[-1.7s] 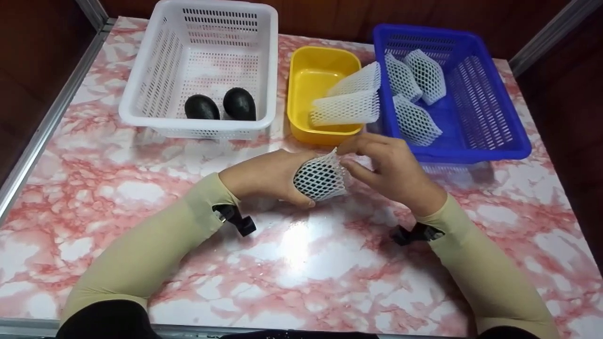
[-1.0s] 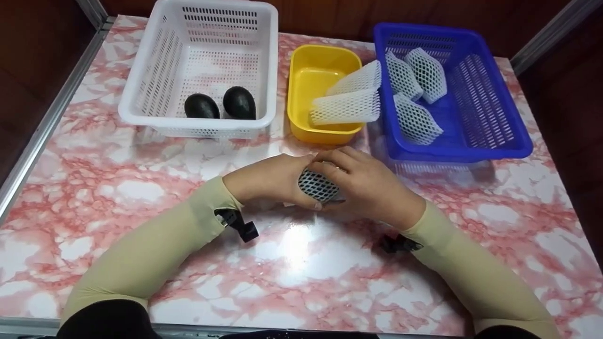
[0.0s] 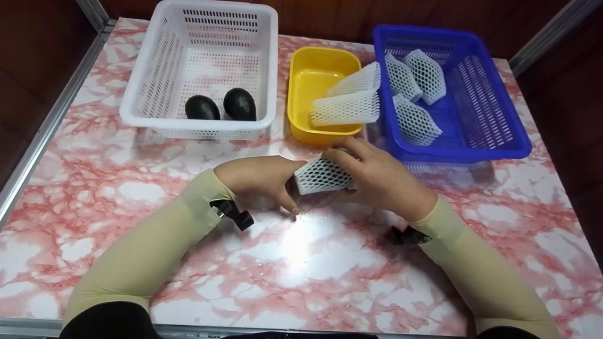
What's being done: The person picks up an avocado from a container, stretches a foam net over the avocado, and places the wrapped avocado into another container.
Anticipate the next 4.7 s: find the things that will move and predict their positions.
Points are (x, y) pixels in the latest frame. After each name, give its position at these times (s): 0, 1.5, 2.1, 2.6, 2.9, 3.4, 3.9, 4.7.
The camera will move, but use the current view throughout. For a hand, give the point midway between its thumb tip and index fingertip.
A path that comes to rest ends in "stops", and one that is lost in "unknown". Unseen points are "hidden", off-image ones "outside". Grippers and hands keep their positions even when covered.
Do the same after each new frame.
avocado wrapped in white foam net: (323, 175) (358, 128) (354, 125) (312, 178) (322, 164) (417, 89) (455, 93) (440, 111)
right hand: (333, 174) (365, 112) (356, 134) (322, 178) (330, 167) (419, 89) (464, 90) (447, 112)

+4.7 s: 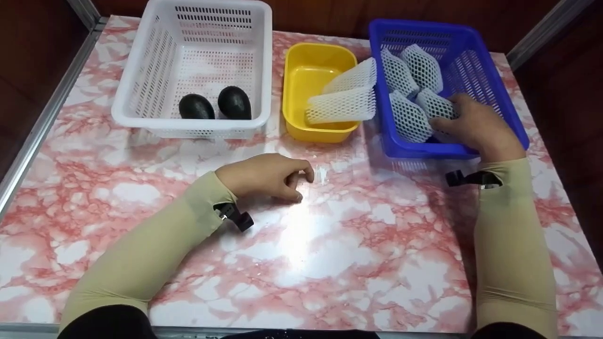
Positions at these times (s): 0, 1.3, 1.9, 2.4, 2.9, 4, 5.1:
avocado wrapped in white foam net: (436, 107) (438, 119) stops
left hand: (310, 189) (312, 188) (310, 188) (311, 189) (311, 188) (241, 83) (211, 113)
right hand: (444, 108) (452, 95) (426, 87) (331, 194) (330, 201) stops

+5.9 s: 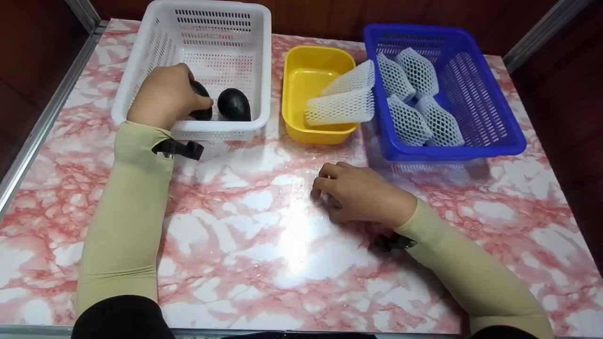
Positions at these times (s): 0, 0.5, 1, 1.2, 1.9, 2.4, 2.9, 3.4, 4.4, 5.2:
dark green avocado: (198, 100) (202, 77) (221, 70) (243, 75) (322, 149) (333, 175) (331, 180) (331, 180) (330, 175) (330, 175)
left hand: (205, 95) (208, 63) (235, 59) (262, 73) (334, 150) (344, 176) (342, 180) (344, 178) (343, 174) (343, 172)
right hand: (327, 200) (328, 200) (330, 198) (334, 196) (345, 185) (355, 188) stops

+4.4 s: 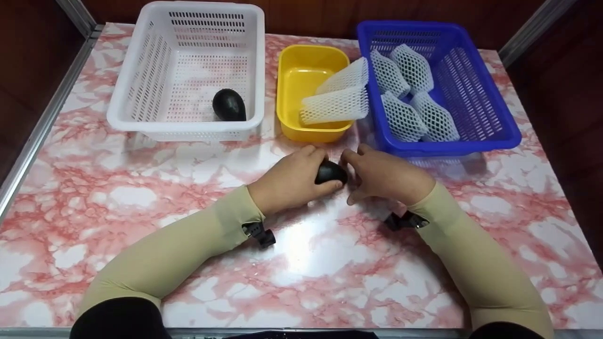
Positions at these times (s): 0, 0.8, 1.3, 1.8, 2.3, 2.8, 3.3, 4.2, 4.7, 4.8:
left hand: (339, 172) (339, 170) (337, 157) (334, 135) (338, 109) (336, 99) (338, 102) (329, 111) stops

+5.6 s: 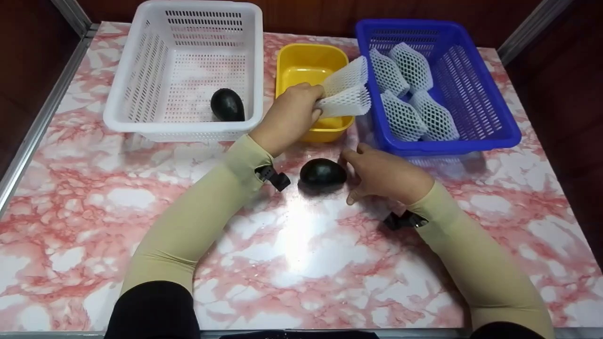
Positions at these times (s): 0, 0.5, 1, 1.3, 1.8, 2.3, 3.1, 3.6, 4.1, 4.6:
white foam net sleeve: (339, 104) (340, 102) (341, 98) (340, 99) (313, 125) (282, 153) (272, 171) stops
left hand: (329, 103) (330, 102) (329, 98) (326, 98) (298, 124) (265, 145) (276, 172) (280, 181) (260, 167) (274, 167)

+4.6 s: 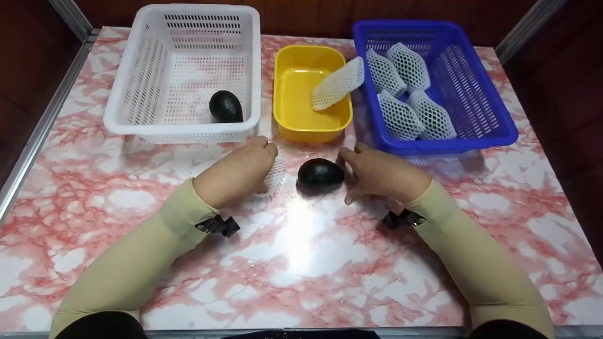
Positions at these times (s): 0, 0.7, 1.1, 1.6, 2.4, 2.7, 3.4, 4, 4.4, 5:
dark green avocado: (320, 174) (320, 174) (320, 174) (320, 175) (299, 167) (299, 167) (299, 168) (302, 169) (302, 162) (302, 163)
white foam net sleeve: (272, 173) (279, 170) (280, 170) (281, 170) (278, 170) (277, 169) (282, 169) (289, 173) (292, 164) (294, 164)
left hand: (273, 167) (286, 166) (285, 167) (284, 169) (286, 167) (296, 156) (300, 165) (311, 169) (312, 159) (305, 168)
right hand: (345, 182) (346, 183) (335, 169) (322, 173) (303, 164) (301, 167) (302, 166) (306, 167) (310, 157) (314, 156)

